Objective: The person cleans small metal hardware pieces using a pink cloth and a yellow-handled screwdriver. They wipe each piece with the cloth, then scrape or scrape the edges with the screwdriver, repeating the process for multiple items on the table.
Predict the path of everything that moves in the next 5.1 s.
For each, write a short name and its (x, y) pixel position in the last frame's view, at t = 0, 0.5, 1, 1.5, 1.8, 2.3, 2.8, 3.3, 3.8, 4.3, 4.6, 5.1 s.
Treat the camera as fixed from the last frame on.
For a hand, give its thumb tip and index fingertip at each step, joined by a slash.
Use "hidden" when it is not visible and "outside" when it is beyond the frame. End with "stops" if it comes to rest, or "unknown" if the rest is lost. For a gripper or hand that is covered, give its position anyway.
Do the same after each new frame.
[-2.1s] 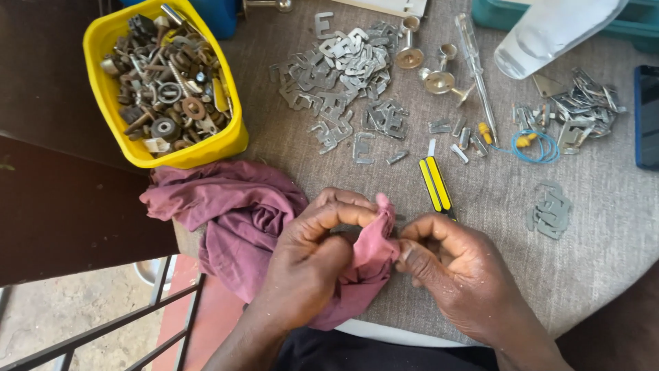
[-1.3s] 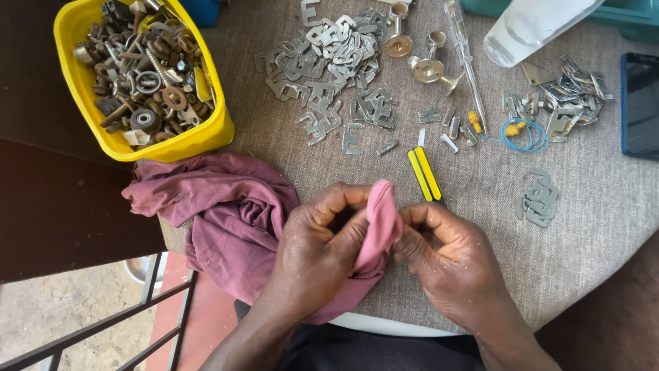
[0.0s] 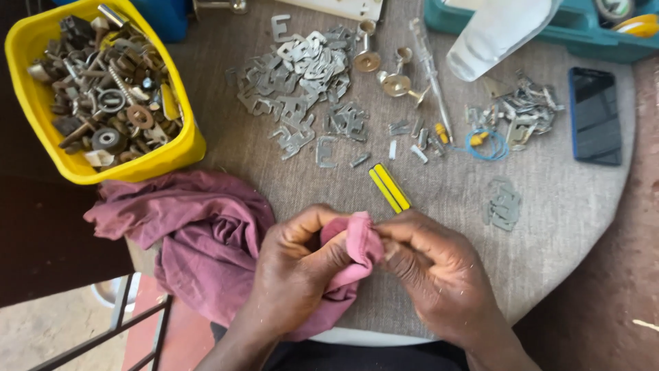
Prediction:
pink cloth: (214, 243) (210, 241) (214, 245) (218, 243) (219, 241) (209, 246) (191, 233) (207, 235) (228, 238) stops
yellow-handled screwdriver: (402, 206) (402, 206) (402, 206) (402, 206) (402, 206) (402, 206) (402, 206) (402, 206) (446, 200) (600, 196) (582, 232) (569, 244)
flat notched metal plate: hidden hidden hidden hidden hidden hidden (421, 263) (525, 188) stops
flat E-shaped metal plate: (325, 151) (325, 151) (325, 151) (325, 151) (325, 151) (325, 151) (325, 151) (325, 151) (352, 181) (379, 211) (395, 229) (392, 233)
left hand: (362, 238)/(357, 239) (340, 207)/(369, 216) (364, 222)/(372, 229) (368, 215)/(366, 269) (380, 232)/(388, 232) (386, 254)/(387, 252) (318, 211)/(312, 208) (329, 203)/(322, 202) (353, 158)/(323, 164) (392, 229)/(377, 241) (394, 226)/(380, 235) (398, 238)/(385, 225)
right hand: (376, 249)/(365, 241) (372, 249)/(372, 248) (397, 238)/(400, 231) (394, 243)/(391, 232) (408, 237)/(402, 223) (383, 250)/(400, 252) (438, 282)/(446, 284) (552, 186)/(572, 201) (439, 223)/(433, 209) (535, 235)/(535, 216) (516, 261)/(528, 237) (489, 252)/(515, 243)

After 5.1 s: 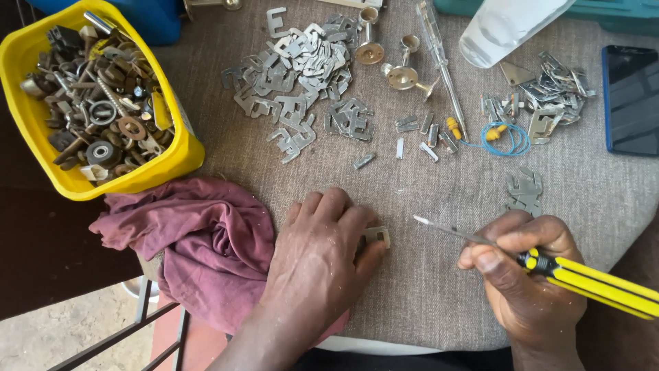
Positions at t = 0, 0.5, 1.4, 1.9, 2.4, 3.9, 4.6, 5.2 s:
yellow-handled screwdriver: (542, 264) (523, 270) (451, 295) (438, 300) (434, 306) (431, 297) (430, 290) (434, 285)
flat E-shaped metal plate: (375, 238) hidden hidden (377, 223) stops
left hand: (383, 242)/(371, 228) (402, 230)/(392, 236) (379, 223)/(368, 232) (378, 223)/(367, 233) (414, 297)/(372, 224) (422, 312)/(378, 228) stops
right hand: (481, 257)/(509, 247) (470, 259)/(478, 246) (411, 260)/(427, 264) (415, 263)/(423, 263) (413, 265)/(421, 265) (412, 265)/(418, 262) (412, 257)/(416, 256) (414, 252)/(415, 249)

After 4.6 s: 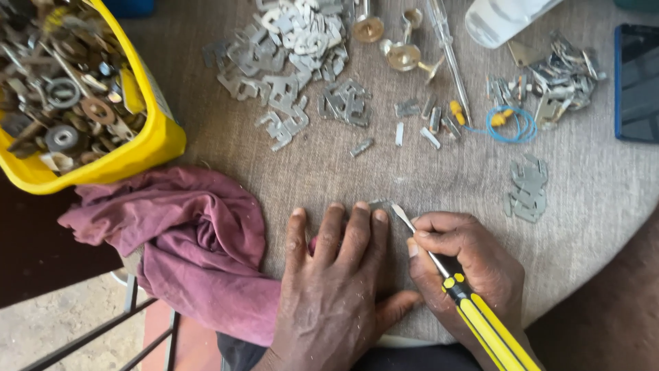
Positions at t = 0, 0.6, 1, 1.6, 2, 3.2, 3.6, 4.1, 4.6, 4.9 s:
yellow-handled screwdriver: (458, 289) (464, 280) (465, 289) (457, 281) (453, 280) (456, 282) (466, 281) (489, 293) (480, 297) (474, 294)
left hand: (424, 296)/(379, 212) (427, 298)/(381, 211) (425, 293)/(380, 209) (421, 288)/(380, 205) (419, 290)/(381, 206) (419, 286)/(382, 206) (422, 286)/(382, 208) (419, 273)/(380, 209) (385, 233)/(383, 216) (389, 231)/(381, 225)
right hand: (415, 244)/(421, 243) (418, 239)/(420, 235) (419, 243)/(422, 242) (412, 238)/(416, 235) (412, 237)/(414, 232) (413, 238)/(419, 235) (416, 237)/(420, 235) (434, 243)/(440, 243) (424, 248)/(436, 250) (422, 245)/(432, 248)

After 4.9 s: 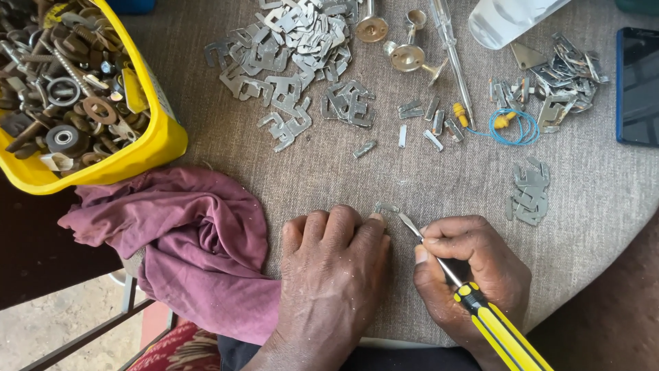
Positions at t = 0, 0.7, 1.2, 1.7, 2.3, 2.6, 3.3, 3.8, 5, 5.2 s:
yellow-handled screwdriver: (472, 298) (461, 295) (458, 291) (456, 290) (459, 292) (454, 289) (458, 283) (460, 286) (505, 304) (493, 300)
left hand: (387, 234)/(379, 228) (394, 248)/(385, 236) (393, 242)/(384, 240) (392, 246)/(383, 243) (395, 243)/(383, 229) (392, 240)/(381, 236) (395, 243)/(385, 237) (392, 240)/(380, 230) (403, 237)/(375, 242) (379, 247)/(377, 243)
right hand: (420, 248)/(429, 252) (413, 246)/(422, 245) (412, 243)/(420, 242) (409, 245)/(418, 241) (411, 245)/(419, 244) (410, 245)/(416, 241) (409, 241)/(414, 237) (411, 242)/(419, 241) (448, 241)/(460, 243) (437, 245)/(444, 240)

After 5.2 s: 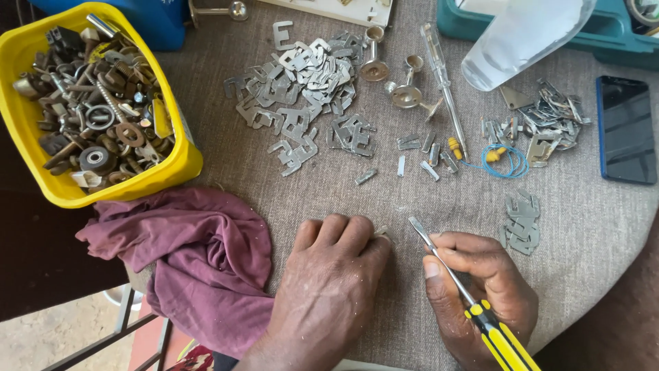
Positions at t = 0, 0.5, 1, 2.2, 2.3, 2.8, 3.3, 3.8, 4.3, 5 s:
yellow-handled screwdriver: (483, 316) (465, 318) (449, 311) (453, 299) (451, 299) (456, 299) (455, 299) (470, 308) (464, 312) (455, 310)
flat E-shaped metal plate: (379, 234) (373, 237) (377, 241) (373, 233) (376, 235) (377, 235) (376, 234) (370, 238) (367, 235) (365, 231)
left hand: (377, 264)/(375, 261) (373, 253)/(372, 242) (376, 270)/(367, 269) (371, 260)/(364, 261) (376, 261)/(367, 267) (377, 256)/(369, 262) (373, 259)/(365, 265) (355, 238)/(367, 227) (371, 256)/(359, 221) (372, 247)/(361, 231)
right hand: (431, 263)/(437, 259) (411, 275)/(418, 273) (406, 265)/(408, 264) (404, 257)/(409, 258) (405, 257)/(408, 256) (406, 258)/(411, 259) (407, 258)/(412, 259) (413, 270)/(417, 270) (408, 274)/(413, 272) (402, 272)/(406, 270)

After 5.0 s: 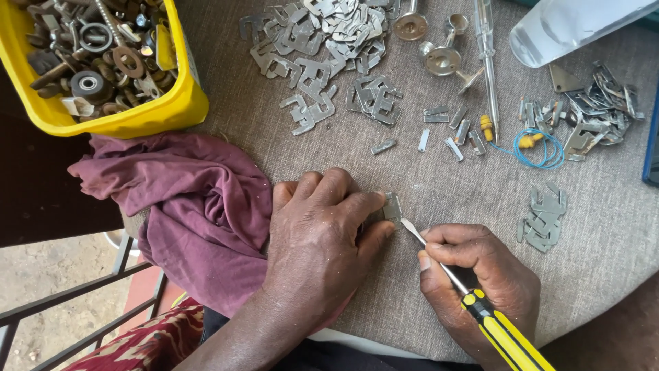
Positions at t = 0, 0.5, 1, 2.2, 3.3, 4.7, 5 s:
yellow-handled screwdriver: (479, 305) (478, 298) (480, 297) (475, 287) (470, 271) (473, 293) (476, 292)
right hand: (423, 257)/(429, 255) (425, 248)/(428, 249) (427, 248)/(428, 250) (421, 240)/(424, 239) (421, 226)/(424, 225) (422, 243)/(426, 243) (423, 242)/(427, 243)

